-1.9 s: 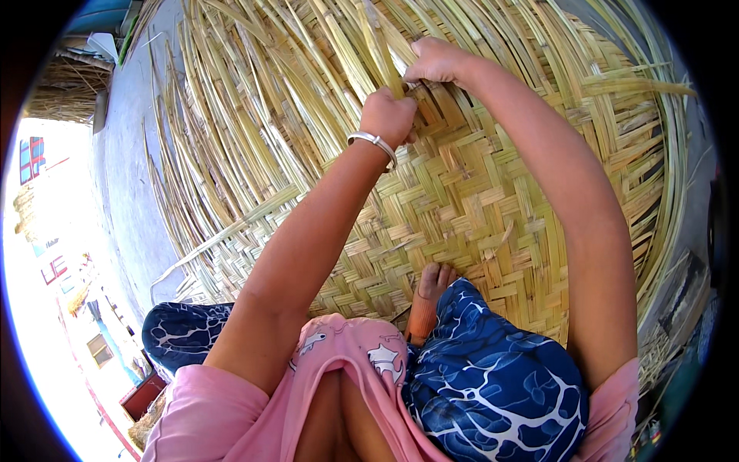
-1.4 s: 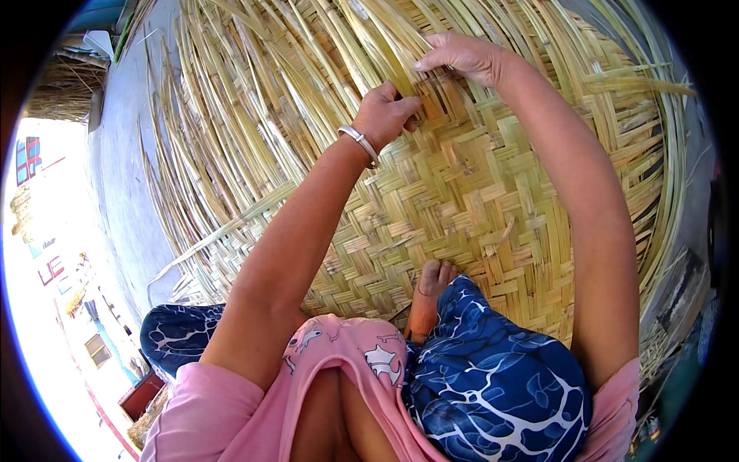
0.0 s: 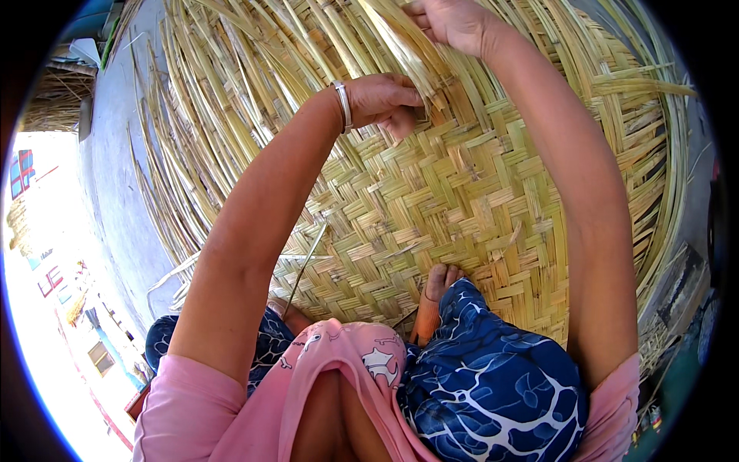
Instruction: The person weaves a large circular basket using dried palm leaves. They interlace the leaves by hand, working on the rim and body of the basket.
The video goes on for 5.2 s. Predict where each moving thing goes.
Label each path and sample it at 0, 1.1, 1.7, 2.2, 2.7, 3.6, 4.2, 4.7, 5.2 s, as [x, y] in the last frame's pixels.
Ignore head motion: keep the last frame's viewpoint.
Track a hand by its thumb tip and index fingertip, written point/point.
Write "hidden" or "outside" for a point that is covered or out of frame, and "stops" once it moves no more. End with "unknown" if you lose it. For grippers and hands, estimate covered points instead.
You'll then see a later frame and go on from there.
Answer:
long flat palm leaf strip: [398, 58] [551, 84] [557, 53] [445, 26] [444, 30] [448, 44] [573, 61] [595, 77] [605, 75]
left hand: [423, 98]/[421, 108] [416, 99]/[419, 96] [504, 91]/[479, 94] [475, 71]/[465, 90] [475, 72]/[465, 90] [477, 94]/[474, 81] [480, 88]/[472, 76] [465, 108]/[468, 100] [545, 89]/[518, 76]
right hand: outside [553, 81]/[550, 83] [585, 29]/[555, 31] [466, 47]/[475, 34] [473, 60]/[477, 55] [490, 31]/[474, 31] [643, 53]/[622, 41] [562, 71]/[561, 68] [624, 65]/[604, 60]

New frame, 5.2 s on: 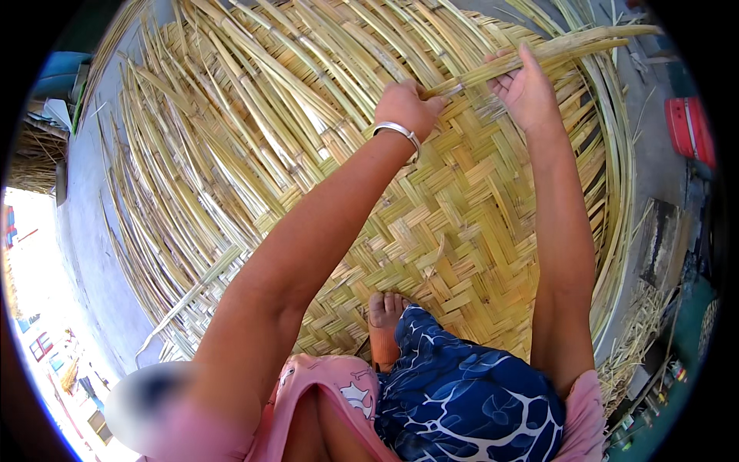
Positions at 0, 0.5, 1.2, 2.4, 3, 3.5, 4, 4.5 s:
long flat palm leaf strip: [502, 66] [392, 42] [374, 53] [389, 56] [421, 56] [482, 61] [474, 72] [468, 77]
bunch of dried palm leaf strips: hidden [440, 65] [425, 39] [413, 40] [412, 37] [421, 56] stops
left hand: [444, 102]/[419, 98] [419, 79]/[404, 92] [405, 80]/[394, 80] [419, 94]/[408, 85] [424, 96]/[420, 82] [405, 97]/[403, 84] [407, 117]/[410, 101] [413, 147]/[413, 126]
right hand: [520, 47]/[499, 51] [413, 43]/[420, 46] [416, 50]/[406, 37] [418, 53]/[412, 51] [461, 2]/[439, 2] [485, 43]/[482, 36] [474, 78]/[476, 71] [447, 121]/[462, 116]

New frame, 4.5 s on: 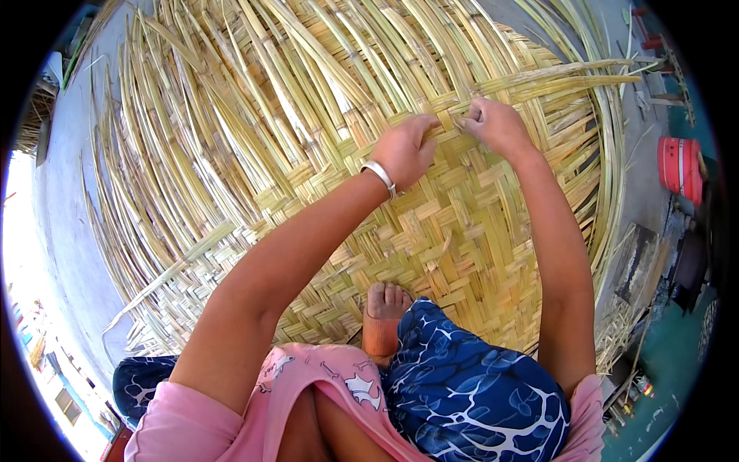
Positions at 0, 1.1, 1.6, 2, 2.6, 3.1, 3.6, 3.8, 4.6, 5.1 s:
long flat palm leaf strip: [497, 87] [495, 86] [495, 86] [495, 86] [191, 259] [186, 262] [175, 269] [154, 279] [244, 219] [221, 158]
left hand: [433, 142]/[435, 121] [406, 188]/[408, 174] [402, 179]/[403, 169] [396, 181]/[396, 172] [165, 286]/[166, 283] [175, 280]/[180, 276] [139, 291]/[139, 280] [147, 275]/[149, 267] [103, 262]/[109, 248] [157, 196]/[157, 193]
right hand: [465, 123]/[479, 121] [485, 117]/[492, 114] [478, 126]/[499, 124] [473, 129]/[488, 121] [480, 97]/[497, 102] [481, 97]/[496, 101] [479, 149]/[489, 126] [466, 166]/[470, 138] [231, 231]/[233, 223] [220, 212]/[227, 200]

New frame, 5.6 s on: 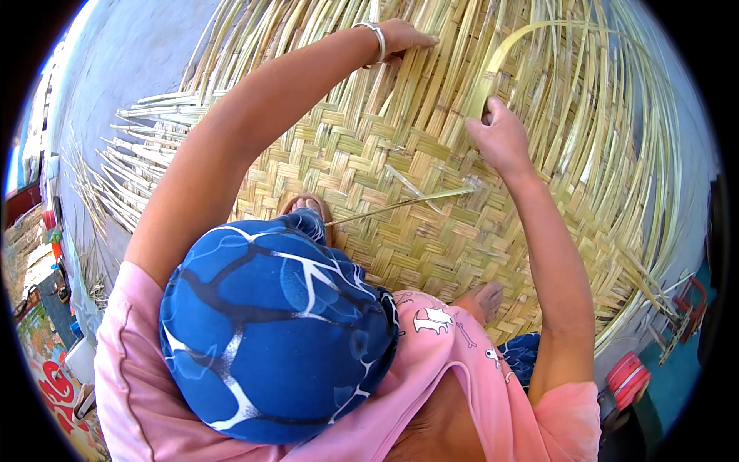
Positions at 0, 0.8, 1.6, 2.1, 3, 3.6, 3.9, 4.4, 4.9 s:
long flat palm leaf strip: [487, 79] [488, 78] [481, 92] [480, 91] [469, 125] [325, 83] [321, 97] stops
bunch of dried palm leaf strips: [418, 67] [418, 67] [408, 61] [416, 47] [418, 37] [405, 59] stops
left hand: [440, 42]/[420, 49] [437, 41]/[406, 58] [422, 24]/[415, 50] [431, 37]/[440, 54] [434, 24]/[444, 34] [322, 75]/[318, 78] [323, 85]/[319, 88] [325, 81]/[320, 84] [318, 79]/[314, 83]
right hand: [472, 120]/[482, 120] [469, 105]/[475, 105] [472, 87]/[463, 93] [473, 93]/[468, 95] [460, 104]/[448, 98] [459, 109]/[468, 102] [443, 110]/[453, 101] [423, 108]/[460, 96] [423, 111]/[458, 94]

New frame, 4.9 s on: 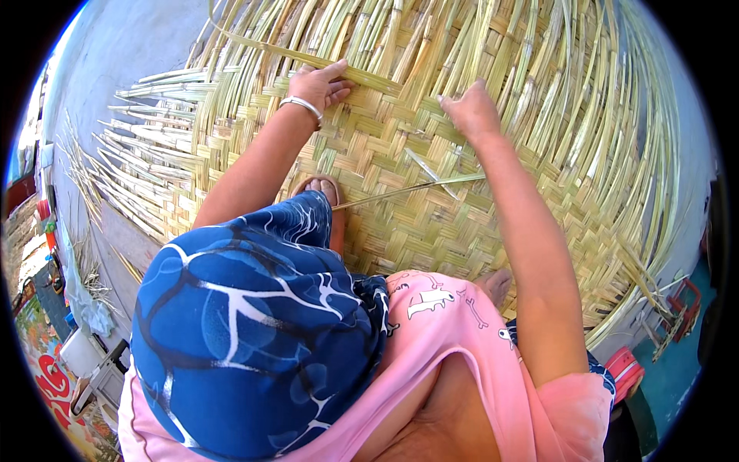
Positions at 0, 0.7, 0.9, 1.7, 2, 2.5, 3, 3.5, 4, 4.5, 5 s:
long flat palm leaf strip: [344, 70] outside [374, 33] [400, 30] [396, 30] [397, 34] [404, 38] [413, 49] [393, 59] [378, 62] [287, 53]
bunch of yellow palm leaf strips: hidden hidden hidden hidden [359, 15] [359, 22] [363, 14] [381, 3] [370, 3] [356, 6] [348, 5]
left hand: [339, 59]/[334, 63] [360, 7]/[370, 2] [367, 5]/outside [368, 27]/[365, 21] [345, 31]/[339, 15] [348, 35]/[350, 32] [374, 49]/[359, 42] [398, 31]/[394, 26] [384, 23]/[389, 26] [320, 0]/outside [270, 40]/[286, 31]
right hand: [443, 99]/[477, 85] [358, 80]/[366, 70] [371, 62]/[381, 59] [387, 56]/[401, 55] [384, 58]/[401, 52] [385, 60]/[399, 52] [390, 63]/[402, 57] [395, 62]/[399, 51] [379, 76]/[377, 65] [383, 75]/[381, 67] [388, 79]/[389, 69]

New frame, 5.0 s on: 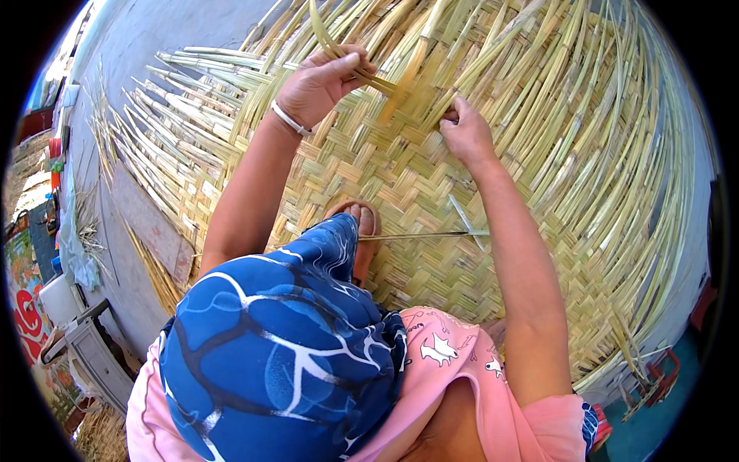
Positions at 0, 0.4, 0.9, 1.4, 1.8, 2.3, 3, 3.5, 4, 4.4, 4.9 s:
long flat palm leaf strip: [358, 72] [341, 78] [237, 46] [235, 52] [163, 47] outside [528, 104] [285, 52] [294, 49] [298, 51] [314, 50]
thin palm leaf tip piece: hidden hidden hidden hidden hidden hidden hidden [645, 206] [525, 157] [406, 153] [406, 153]
left hand: [345, 53]/[362, 48] [326, 63]/[335, 65] [108, 21]/[116, 15] [189, 44]/[193, 43] [116, 47]/[121, 43] outside [503, 108]/[499, 89] outside [256, 28]/[259, 36] [277, 38]/[282, 42] [283, 22]/[302, 27]
right hand: [445, 120]/[446, 110] [444, 129]/[450, 108] [446, 148]/[445, 119] [451, 152]/[450, 125] [450, 153]/[449, 126] outside unknown

